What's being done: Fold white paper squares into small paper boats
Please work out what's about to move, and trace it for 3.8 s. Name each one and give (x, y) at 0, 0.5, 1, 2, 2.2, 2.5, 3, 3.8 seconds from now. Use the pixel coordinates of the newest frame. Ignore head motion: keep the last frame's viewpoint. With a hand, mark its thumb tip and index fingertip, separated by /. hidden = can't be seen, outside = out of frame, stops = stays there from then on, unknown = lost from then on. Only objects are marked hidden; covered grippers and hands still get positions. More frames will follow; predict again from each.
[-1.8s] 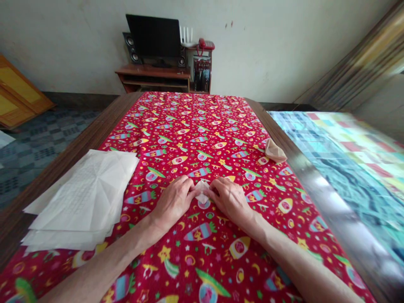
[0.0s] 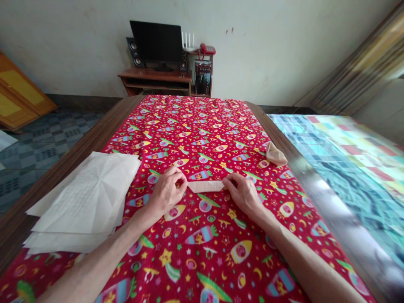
folded white paper boat: (206, 186) (209, 187) (209, 188) (206, 188) (206, 189) (207, 179) (202, 197) (208, 204)
left hand: (186, 180)/(185, 184) (203, 201)/(217, 188) (206, 206)/(215, 189) (189, 188)/(199, 181) (189, 187)/(199, 176) (196, 185)/(196, 175) (201, 187)/(201, 196) (207, 198)/(209, 199)
right hand: (225, 180)/(225, 186) (223, 182)/(225, 188) (216, 201)/(207, 190) (216, 195)/(218, 189) (216, 194)/(220, 195) (218, 194)/(219, 198) (212, 199)/(210, 192) (216, 197)/(219, 202)

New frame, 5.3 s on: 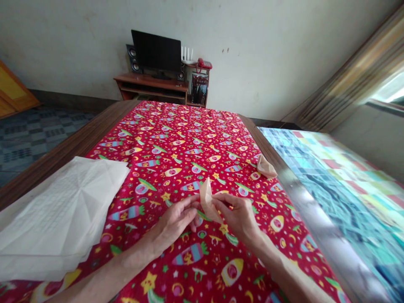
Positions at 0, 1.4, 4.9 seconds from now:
folded white paper boat: (208, 200) (267, 164) (268, 165)
left hand: (201, 208)/(204, 200) (198, 209)/(202, 208) unknown
right hand: (215, 200)/(210, 202) (276, 165)/(272, 165) (221, 202)/(223, 208)

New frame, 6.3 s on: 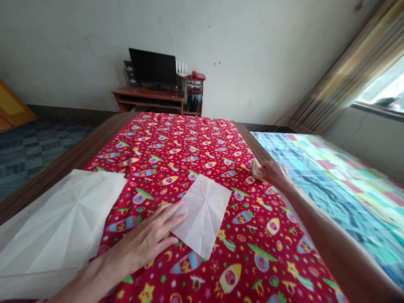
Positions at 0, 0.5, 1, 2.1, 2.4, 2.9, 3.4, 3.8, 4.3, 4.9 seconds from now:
creased white paper sheet: (203, 210) (204, 207) (204, 202) (193, 208) (194, 204) (192, 202) stops
left hand: (173, 236)/(186, 216) (182, 229)/(189, 221) (178, 231)/(182, 232) (169, 223)/(178, 224) (171, 213)/(171, 223) (173, 211)/(166, 220) (173, 206)/(165, 217) (171, 206)/(179, 193) (196, 230)/(206, 212) (197, 231)/(207, 213)
right hand: (261, 170)/(263, 172) (247, 177)/(245, 180) (206, 240)/(196, 234) (216, 224)/(210, 226) (214, 213)/(224, 227) (213, 209)/(220, 218) (213, 205)/(218, 214) (213, 205)/(218, 213) (213, 205)/(217, 213) (214, 209)/(210, 203)

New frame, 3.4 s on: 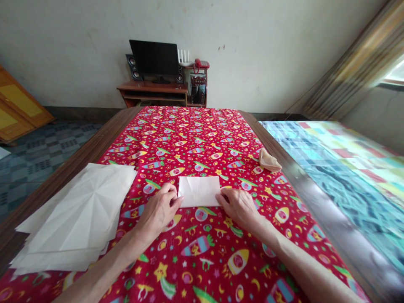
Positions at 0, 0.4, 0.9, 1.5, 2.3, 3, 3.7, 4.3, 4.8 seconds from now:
left hand: (182, 196)/(174, 206) (180, 195)/(186, 184) (204, 218)/(213, 201) (205, 219)/(214, 202) (197, 221)/(209, 205) (207, 204)/(210, 189) (185, 200)/(190, 183) (187, 207)/(191, 191) (186, 206)/(190, 206)
right hand: (220, 195)/(225, 203) (220, 194)/(225, 202) (220, 195)/(224, 202) (221, 198)/(217, 192) (214, 232)/(209, 205) (213, 199)/(211, 199) (215, 201)/(212, 183) (200, 221)/(193, 205) (200, 210)/(199, 206)

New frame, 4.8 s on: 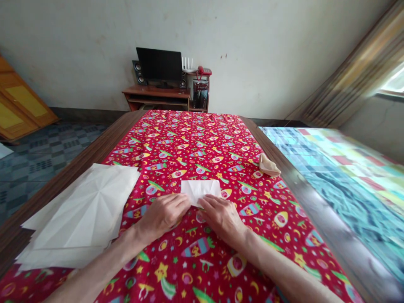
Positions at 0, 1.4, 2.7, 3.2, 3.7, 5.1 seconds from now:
creased white paper sheet: (201, 192) (198, 201) (197, 197) stops
left hand: (188, 208)/(191, 208) (184, 210)/(190, 211) (185, 196)/(186, 191) (203, 220)/(210, 203) (203, 221)/(210, 203) (196, 220)/(201, 199)
right hand: (201, 212)/(200, 209) (215, 212)/(211, 213) (212, 198)/(218, 206) (213, 198)/(217, 205) (212, 198)/(217, 206) (200, 233)/(198, 203)

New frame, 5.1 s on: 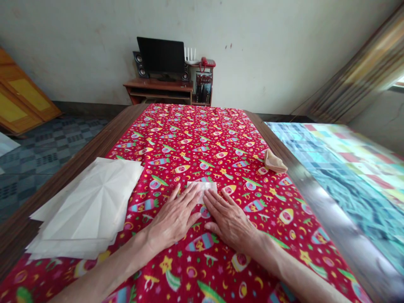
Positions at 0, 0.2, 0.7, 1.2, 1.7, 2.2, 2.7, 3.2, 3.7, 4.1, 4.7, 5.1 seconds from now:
left hand: (200, 214)/(205, 194) (196, 220)/(205, 201) (185, 221)/(195, 203) (181, 217)/(194, 200) (191, 215)/(204, 199) (198, 213)/(199, 216) (196, 206)/(190, 213) (196, 207)/(190, 214) (193, 206)/(192, 202) (197, 210)/(204, 204) (194, 222)/(211, 209) (178, 225)/(199, 211)
right hand: (204, 227)/(202, 198) (209, 229)/(205, 202) (222, 201)/(220, 198) (216, 197)/(219, 203) (215, 212)/(213, 213) (214, 214)/(212, 214) (219, 224)/(211, 220) (219, 223)/(211, 212) (218, 222)/(212, 213) stops

